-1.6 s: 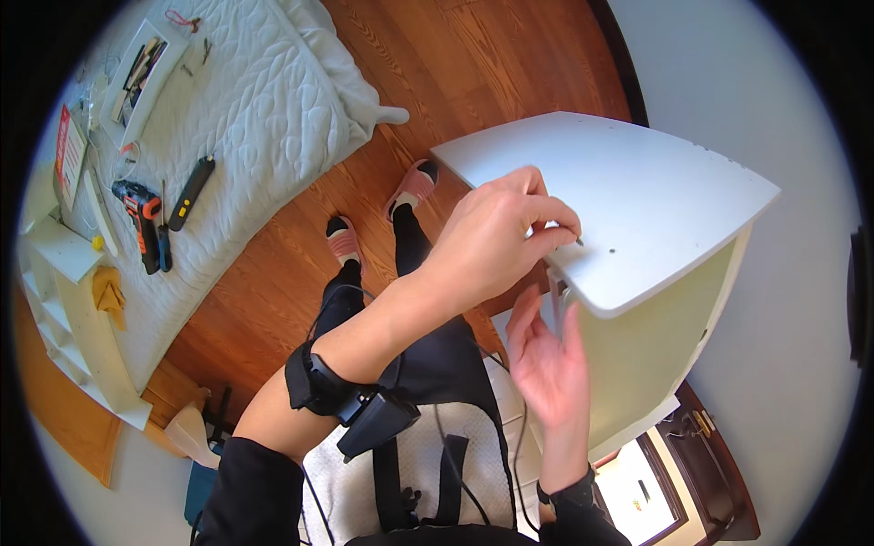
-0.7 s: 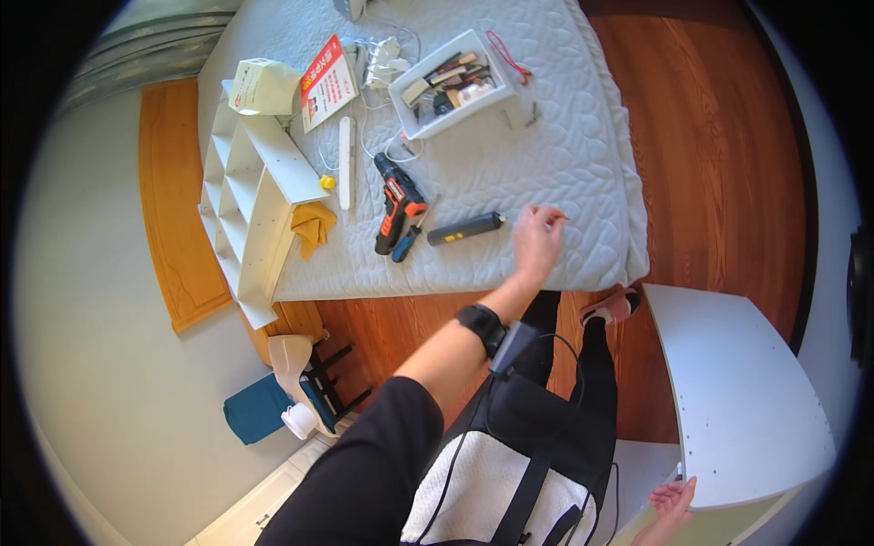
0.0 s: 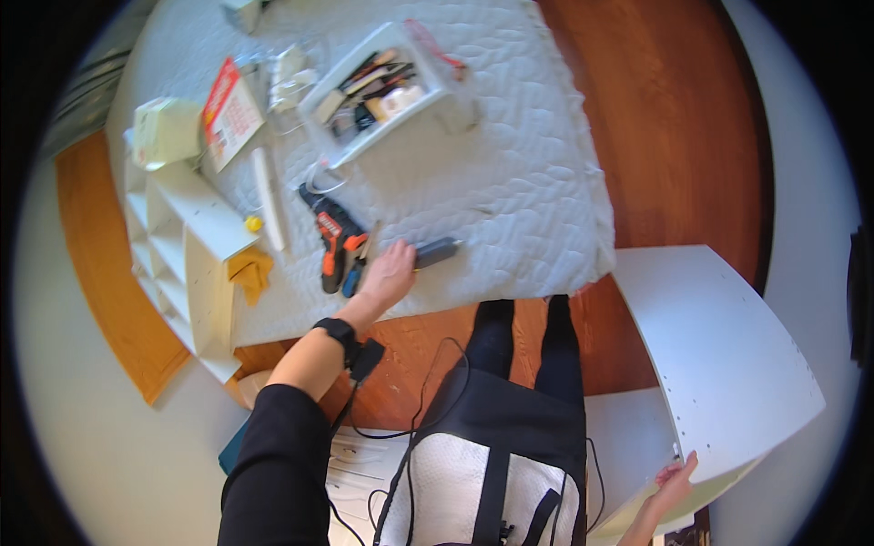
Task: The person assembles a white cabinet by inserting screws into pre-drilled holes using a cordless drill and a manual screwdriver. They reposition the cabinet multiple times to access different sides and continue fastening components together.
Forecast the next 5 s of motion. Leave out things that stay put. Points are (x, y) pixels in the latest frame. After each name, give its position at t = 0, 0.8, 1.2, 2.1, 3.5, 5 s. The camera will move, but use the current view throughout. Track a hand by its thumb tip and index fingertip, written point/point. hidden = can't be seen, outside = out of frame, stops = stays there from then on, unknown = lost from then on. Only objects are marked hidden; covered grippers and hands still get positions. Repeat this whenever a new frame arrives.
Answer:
black electric screwdriver with yellow buttons: (426, 255) (445, 276) (431, 259) (438, 259) (438, 258) (612, 294)
long silver screw: (502, 223) (476, 203) (476, 203) (476, 203) (476, 203) hidden
left hand: (417, 271)/(410, 250) (438, 302)/(424, 277) (417, 283)/(409, 262) (425, 286)/(414, 266) (373, 167)/(370, 166) (580, 310)/(551, 281)
right hand: (698, 448)/(671, 470) (713, 452)/(707, 447) (715, 447)/(716, 447) (715, 452)/(708, 447) (717, 445)/(712, 440) (699, 407)/(704, 404)

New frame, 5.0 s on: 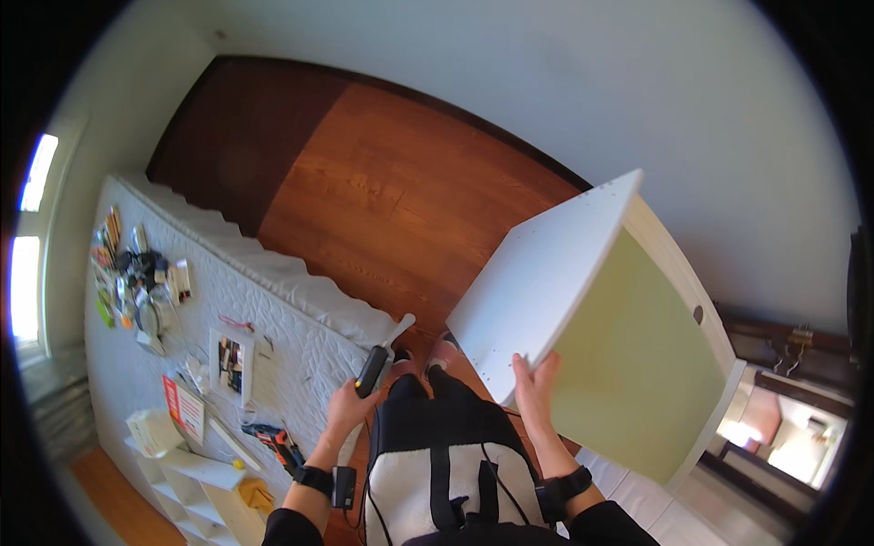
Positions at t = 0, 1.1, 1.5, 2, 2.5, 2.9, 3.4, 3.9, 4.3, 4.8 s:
black electric screwdriver with yellow buttons: (370, 371) (515, 151) (445, 108) (495, 107) (509, 131) (497, 75) (479, 145) (619, 168) (639, 171) (653, 219)
long silver screw: hidden hidden hidden hidden hidden hidden hidden (577, 229) (597, 231) hidden
left hand: (378, 392)/(359, 391) (508, 156)/(489, 161) (468, 115)/(450, 112) (511, 126)/(491, 109) (521, 141)/(501, 128) (507, 87)/(490, 75) (479, 148)/(467, 139) (597, 181)/(599, 183) (618, 185)/(617, 187) (633, 234)/(626, 231)
right hand: (516, 356)/(537, 345) (399, 465)/(404, 469) (270, 384)/(270, 383) (285, 367)/(292, 386) (296, 347)/(289, 354) (347, 364)/(337, 386) (341, 359)/(341, 356) (572, 221)/(575, 225) (587, 230)/(588, 233) (593, 230)/(589, 219)

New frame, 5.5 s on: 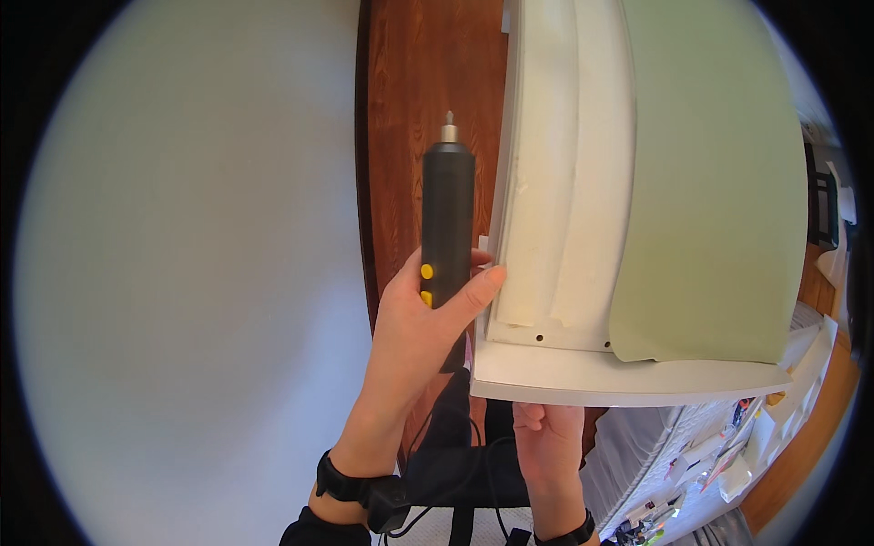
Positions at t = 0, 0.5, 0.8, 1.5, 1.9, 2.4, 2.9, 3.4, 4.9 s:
black electric screwdriver with yellow buttons: (445, 246) (391, 252) (443, 337) (447, 375) (468, 271) (486, 206) (497, 204) (525, 265) hidden
long silver screw: hidden hidden (552, 363) (556, 271) (555, 214) (571, 175) (576, 165) (584, 168) (589, 172)
left hand: (499, 270)/(479, 261) (435, 282)/(430, 277) (485, 376)/(465, 353) (524, 346)/(486, 351) (538, 235)/(518, 240) (563, 191)/(530, 199) (565, 184)/(529, 186) (564, 283)/(524, 260) unknown
right hand: (542, 379)/(540, 377) (562, 371)/(551, 353) (567, 352)/(549, 337) (527, 322)/(522, 321) (715, 380)/(686, 347) (665, 206)/(625, 108) (627, 164)/(565, 102) (581, 154)/(590, 161) (587, 155)/(590, 163)

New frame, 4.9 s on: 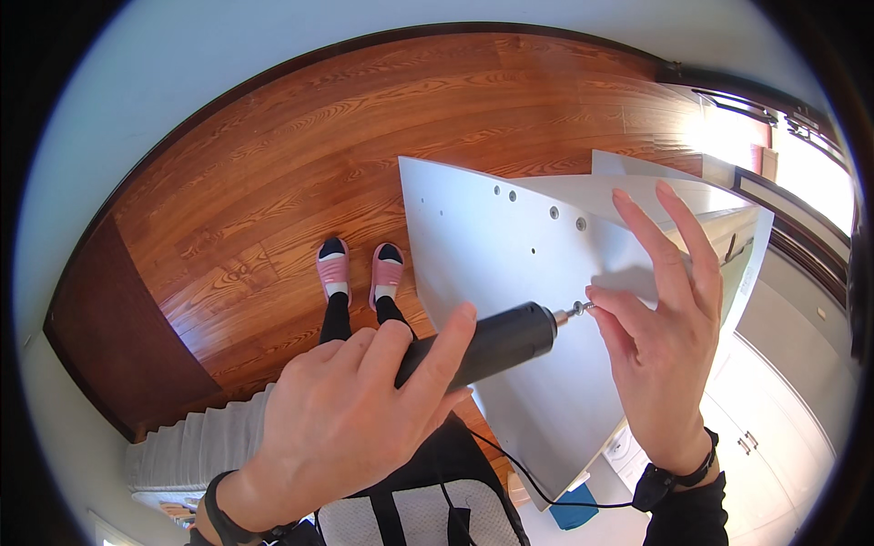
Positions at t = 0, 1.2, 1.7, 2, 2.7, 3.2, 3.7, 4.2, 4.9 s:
black electric screwdriver with yellow buttons: hidden (473, 346) (470, 343) (457, 342) (463, 366) (457, 354) (462, 364) (465, 352) (460, 348)
right hand: (606, 302)/(611, 312) (605, 302)/(609, 310) (569, 323)/(579, 317) (569, 318)/(579, 315) (600, 373)/(651, 307) stops

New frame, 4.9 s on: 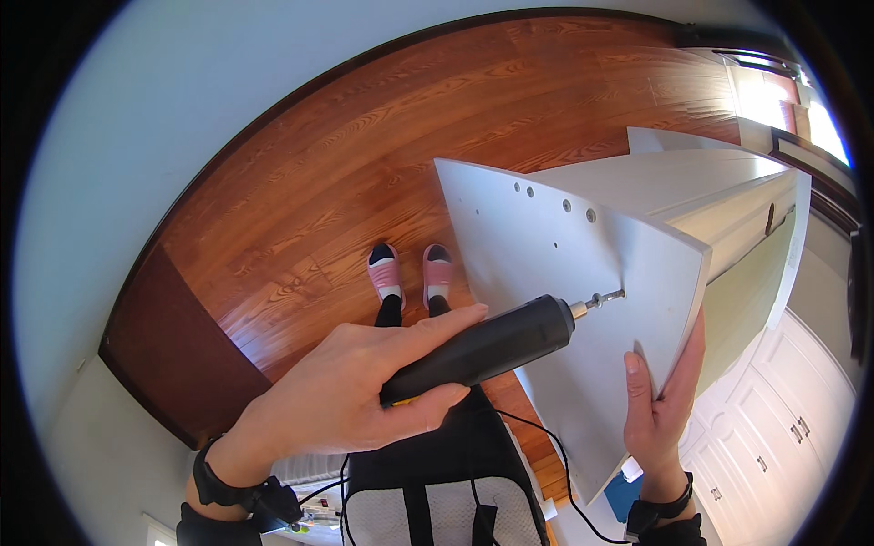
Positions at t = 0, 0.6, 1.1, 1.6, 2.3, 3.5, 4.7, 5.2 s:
left hand: (455, 399)/(478, 313) (441, 416)/(475, 303) (462, 398)/(480, 305) (467, 400)/(485, 306) (462, 402)/(481, 303) (445, 403)/(476, 316) (454, 404)/(484, 302) (456, 400)/(482, 302)

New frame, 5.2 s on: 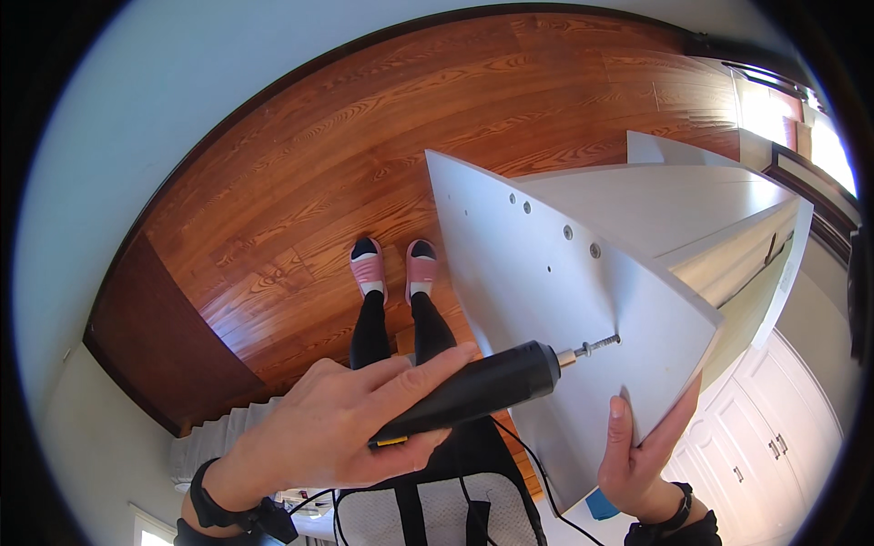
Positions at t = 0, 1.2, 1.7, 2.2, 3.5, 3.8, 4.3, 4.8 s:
black electric screwdriver with yellow buttons: (466, 393) (467, 393) (468, 392) (467, 386) (476, 341) (475, 312) (539, 253) (522, 267)
long silver screw: (602, 344) (602, 344) (602, 344) (602, 344) (567, 344) (577, 328) (598, 318) (594, 324)
left hand: (434, 437)/(465, 341) (435, 440)/(466, 342) (433, 439)/(465, 342) (431, 432)/(459, 340) (546, 346)/(526, 346) (554, 351)/(547, 330) (581, 340)/(552, 288) (593, 340)/(576, 316)

